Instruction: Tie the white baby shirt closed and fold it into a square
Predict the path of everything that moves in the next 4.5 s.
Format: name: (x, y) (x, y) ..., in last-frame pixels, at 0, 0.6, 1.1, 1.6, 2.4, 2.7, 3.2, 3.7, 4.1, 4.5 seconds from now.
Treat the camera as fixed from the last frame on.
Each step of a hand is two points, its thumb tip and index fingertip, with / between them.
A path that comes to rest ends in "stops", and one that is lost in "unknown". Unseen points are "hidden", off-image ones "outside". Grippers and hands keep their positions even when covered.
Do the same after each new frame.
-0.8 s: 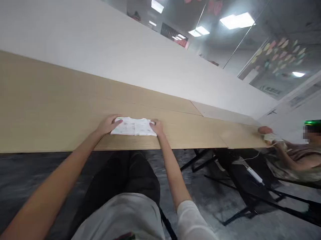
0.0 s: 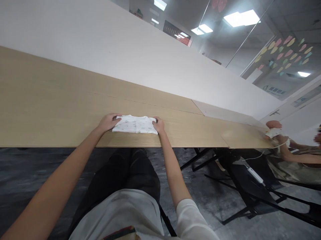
white patterned baby shirt: (135, 125) (135, 125) (135, 125) (135, 125) (140, 116) (142, 103) (133, 128) (131, 130) (136, 125) (136, 126)
left hand: (121, 119)/(122, 117) (120, 119)/(122, 117) (121, 119)/(122, 117) (121, 119)/(122, 117) (126, 102)/(124, 102) (122, 76)/(115, 75) (116, 111)/(108, 109) (94, 111)/(87, 109) (98, 109)/(100, 106) (137, 115)/(137, 116)
right hand: (154, 122)/(153, 118) (154, 122)/(153, 118) (154, 122)/(153, 118) (154, 122)/(153, 118) (161, 108)/(163, 110) (170, 92)/(171, 94) (153, 112)/(157, 113) (172, 123)/(171, 121) (172, 117)/(170, 113) (140, 115)/(138, 115)

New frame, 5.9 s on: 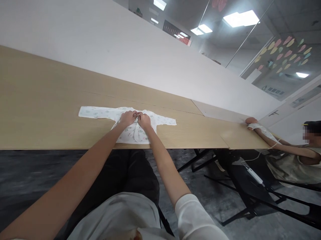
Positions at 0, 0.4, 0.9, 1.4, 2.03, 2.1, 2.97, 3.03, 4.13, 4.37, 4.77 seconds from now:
left hand: (137, 114)/(137, 116) (137, 116)/(139, 116) (137, 120)/(137, 121) stops
right hand: (140, 116)/(138, 114) (139, 115)/(137, 116) (143, 118)/(142, 115) (140, 121)/(139, 122) (139, 120)/(138, 121) (139, 120)/(138, 120) (140, 129)/(138, 131) (140, 129)/(139, 132) (136, 116)/(138, 117) (141, 116)/(140, 115) (143, 117)/(140, 115)

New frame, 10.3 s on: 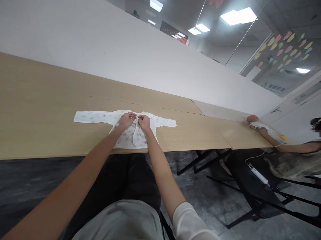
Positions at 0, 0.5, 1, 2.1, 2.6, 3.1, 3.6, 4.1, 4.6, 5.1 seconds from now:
left hand: (136, 117)/(136, 116) (137, 118)/(136, 116) (134, 119)/(136, 117) (134, 123)/(137, 123) (135, 123)/(136, 123) (136, 122)/(137, 121) (136, 123)/(136, 120) (136, 124)/(136, 122) (134, 124)/(136, 124) (134, 123)/(134, 123)
right hand: (140, 119)/(136, 118) (138, 119)/(137, 120) (140, 119)/(137, 119) (136, 123)/(135, 121) (140, 124)/(137, 119) (139, 123)/(137, 118) (139, 123)/(136, 119) (138, 124)/(138, 121) (138, 125)/(137, 124) (139, 125)/(135, 125)

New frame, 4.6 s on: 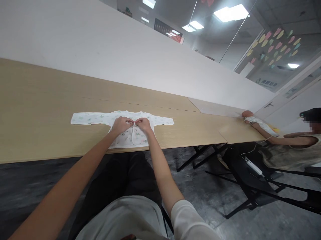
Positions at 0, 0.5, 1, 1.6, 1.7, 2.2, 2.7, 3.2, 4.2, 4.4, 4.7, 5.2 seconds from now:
left hand: (132, 124)/(134, 123) (132, 123)/(132, 123) (133, 131)/(137, 131) (136, 130)/(136, 130) (135, 130)/(135, 130) (135, 130)/(134, 129) (135, 131)/(135, 129) (133, 132)/(134, 129) (133, 131)/(134, 127) (133, 131)/(135, 129) (132, 132)/(135, 129) (132, 136)/(134, 129)
right hand: (136, 124)/(135, 123) (137, 124)/(133, 124) (134, 131)/(135, 130) (138, 131)/(136, 127) (138, 130)/(136, 126) (139, 132)/(134, 126) (138, 132)/(134, 129) (138, 131)/(135, 131) (135, 132)/(136, 135) (137, 132)/(136, 133) (137, 133)/(135, 134) (135, 142)/(133, 143)

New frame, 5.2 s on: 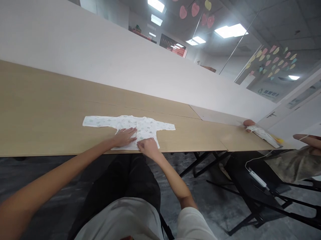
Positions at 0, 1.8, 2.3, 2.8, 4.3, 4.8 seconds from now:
white patterned baby shirt: (136, 133) (137, 112) (133, 127) (133, 131) (134, 129) (135, 129)
left hand: (136, 139)/(138, 132) (112, 94)/(105, 92) (93, 123)/(91, 123) (79, 135)/(87, 131) (80, 128)/(78, 126) (79, 128)/(78, 126)
right hand: (138, 144)/(136, 146) (164, 101)/(166, 104) (161, 130)/(164, 131) unknown

